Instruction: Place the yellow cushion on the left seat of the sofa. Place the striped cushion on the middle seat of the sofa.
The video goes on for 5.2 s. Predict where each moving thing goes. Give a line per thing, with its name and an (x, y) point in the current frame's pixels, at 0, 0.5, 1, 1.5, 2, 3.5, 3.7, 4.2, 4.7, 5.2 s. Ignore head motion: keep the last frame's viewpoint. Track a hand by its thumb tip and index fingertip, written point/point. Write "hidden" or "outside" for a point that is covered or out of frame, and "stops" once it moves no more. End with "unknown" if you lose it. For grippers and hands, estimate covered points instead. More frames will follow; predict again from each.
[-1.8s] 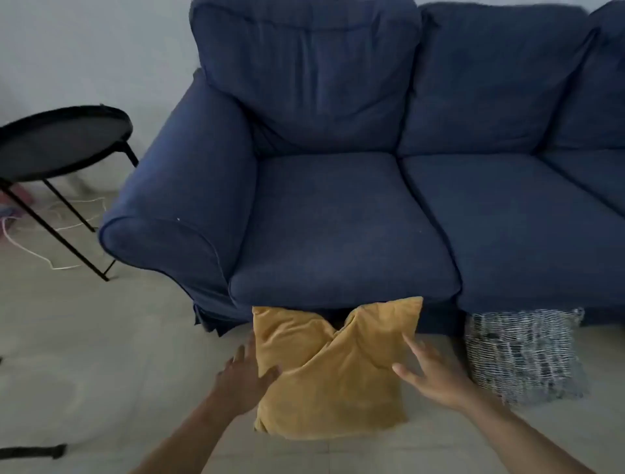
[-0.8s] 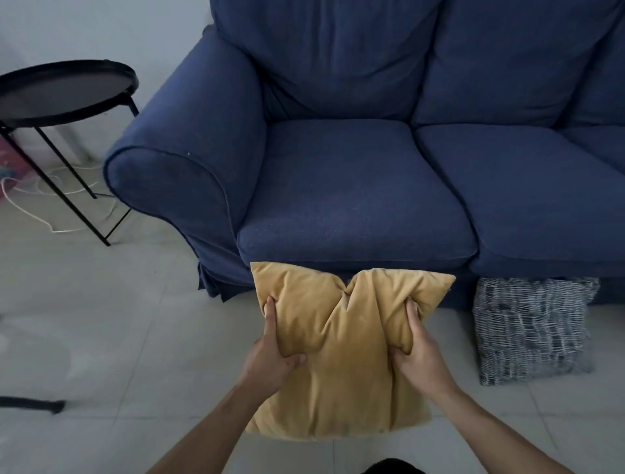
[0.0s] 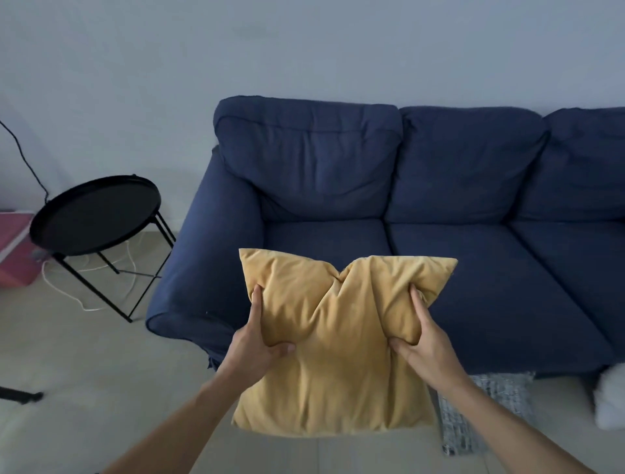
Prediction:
yellow cushion: (338, 344) (335, 238) (319, 213) (317, 213) stops
black-and-white striped cushion: (488, 409) (488, 409) (488, 409) (488, 409) (488, 409) (469, 406) (469, 411) (508, 462) (531, 388) (488, 248)
left hand: (298, 347)/(255, 284) (306, 225)/(273, 184) (288, 191)/(270, 163) (300, 186)/(285, 161) (407, 226)/(385, 200) (476, 407)/(445, 381) (475, 417)/(449, 387) (517, 467)/(479, 422) (570, 387)/(518, 332) (522, 234)/(493, 198)
right hand: (388, 340)/(413, 283) (372, 219)/(390, 178) (350, 188)/(364, 160) (369, 185)/(384, 162) (481, 224)/(491, 204) (509, 404)/(515, 372) (520, 413)/(520, 379) (590, 470)/(580, 420) outside (586, 240)/(591, 200)

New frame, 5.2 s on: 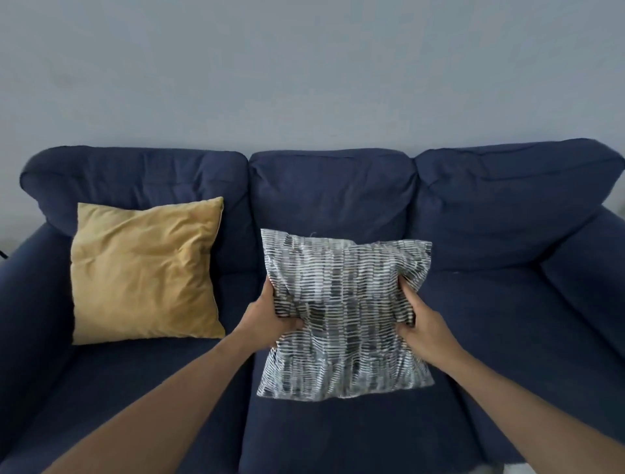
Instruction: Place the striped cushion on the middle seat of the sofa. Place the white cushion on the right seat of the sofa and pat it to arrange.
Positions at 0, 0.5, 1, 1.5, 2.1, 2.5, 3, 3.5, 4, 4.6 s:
black-and-white striped cushion: (344, 315) (329, 259) (324, 260) (329, 262) stops
left hand: (305, 324)/(283, 272) (300, 257)/(283, 229) (301, 256)/(277, 231) (411, 288)/(381, 259) (607, 459)/(567, 416) outside/(518, 466) outside outside outside outside/(578, 315)
right hand: (398, 325)/(399, 273) (367, 261)/(366, 231) (371, 255)/(376, 231) (501, 293)/(500, 270) outside outside outside/(616, 451) outside outside outside

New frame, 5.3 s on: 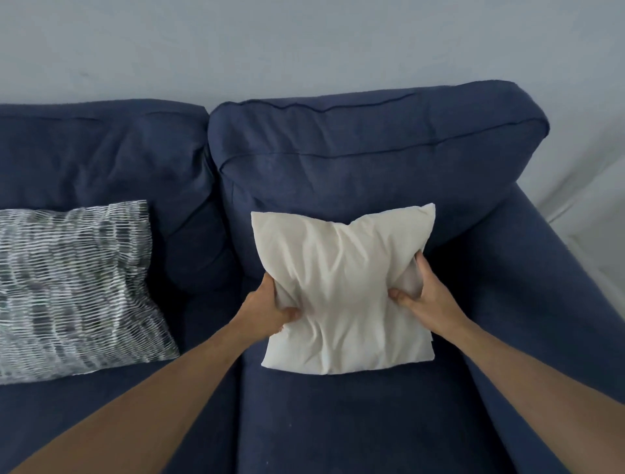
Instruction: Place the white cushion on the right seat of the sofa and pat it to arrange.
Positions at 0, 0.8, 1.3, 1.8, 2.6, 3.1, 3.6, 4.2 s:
white cushion: (344, 293) (346, 286) (340, 277) (342, 272) (338, 278) (341, 278) stops
left hand: (302, 312)/(282, 271) (282, 217)/(272, 241) (265, 211)/(262, 232) (300, 229)/(284, 202) (337, 249)/(327, 217) (352, 283)/(332, 238) (362, 307)/(335, 248) (345, 306)/(313, 250)
right hand: (384, 290)/(404, 242) (395, 223)/(411, 222) (397, 214)/(408, 213) (374, 240)/(385, 206) (355, 245)/(357, 215) (352, 265)/(359, 231) (345, 285)/(353, 247) (363, 297)/(386, 251)

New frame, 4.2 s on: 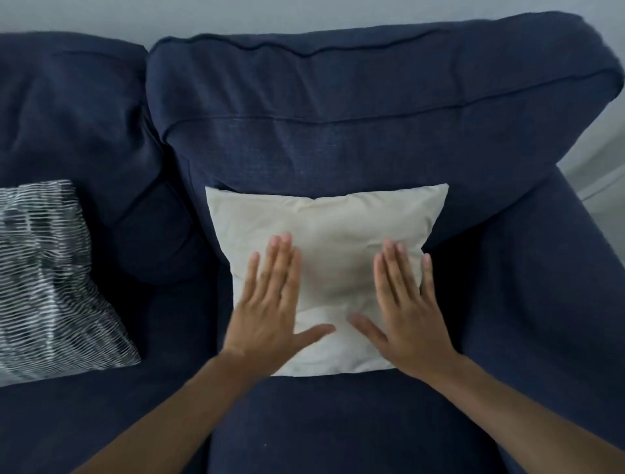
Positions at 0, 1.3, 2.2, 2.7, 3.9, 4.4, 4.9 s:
left hand: (330, 322)/(290, 250) (251, 352)/(263, 363) (320, 313)/(328, 330) (299, 293)/(309, 317) (289, 239)/(265, 192) (273, 228)/(249, 191) (291, 246)/(269, 211)
right hand: (353, 310)/(385, 253) (421, 361)/(422, 370) (358, 309)/(341, 323) (379, 274)/(359, 295) (365, 233)/(391, 186) (358, 228)/(381, 189) (339, 253)/(354, 214)

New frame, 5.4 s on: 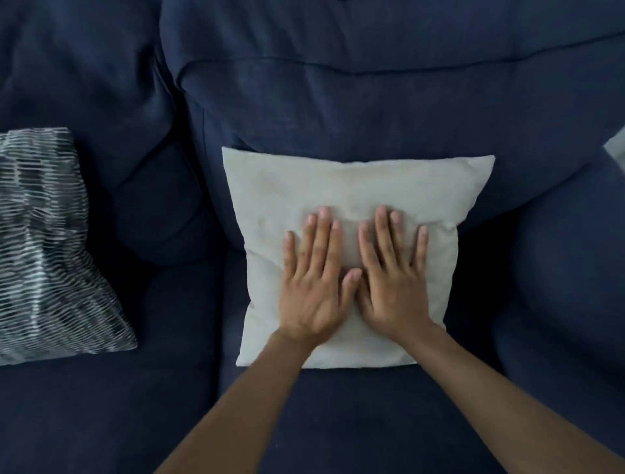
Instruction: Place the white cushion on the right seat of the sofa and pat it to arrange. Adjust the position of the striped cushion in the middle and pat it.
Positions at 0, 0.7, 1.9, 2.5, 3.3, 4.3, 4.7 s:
black-and-white striped cushion: (44, 252) (44, 252) (44, 252) (101, 266) (98, 256) (137, 239) (147, 244)
white cushion: (350, 260) (344, 261) (374, 268) stops
left hand: (351, 264)/(328, 222) (323, 329)/(262, 270) outside/(9, 225) outside outside outside outside
right hand: (356, 263)/(372, 219) (381, 263)/(403, 222) (264, 159)/(257, 152) (23, 152)/(46, 170) outside (24, 231)/(63, 189) (41, 260)/(60, 211)

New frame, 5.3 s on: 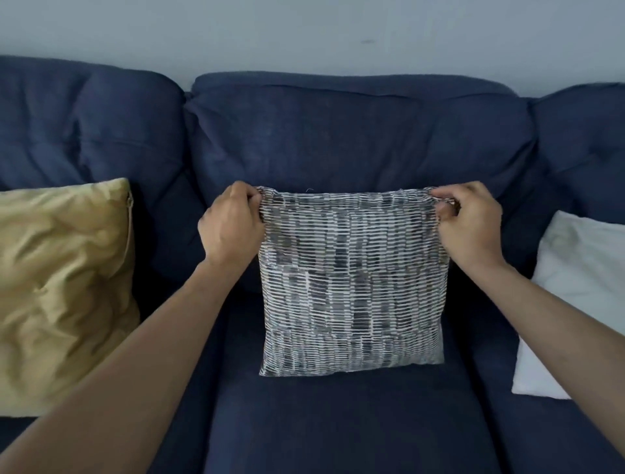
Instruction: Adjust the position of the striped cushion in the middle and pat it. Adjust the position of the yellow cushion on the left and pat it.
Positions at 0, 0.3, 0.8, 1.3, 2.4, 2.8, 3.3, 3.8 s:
yellow cushion: (57, 293) (57, 293) (57, 293) (57, 293) (42, 300) (62, 294) (74, 288) (51, 294)
black-and-white striped cushion: (353, 281) (355, 284) (373, 280) stops
left hand: (251, 194)/(250, 198) (262, 215)/(244, 188) (149, 237)/(90, 185) outside outside outside outside outside
right hand: (444, 206)/(432, 194) (396, 218)/(403, 198) (217, 229)/(244, 186) outside/(59, 206) (68, 191)/(85, 177) outside/(9, 215) outside outside

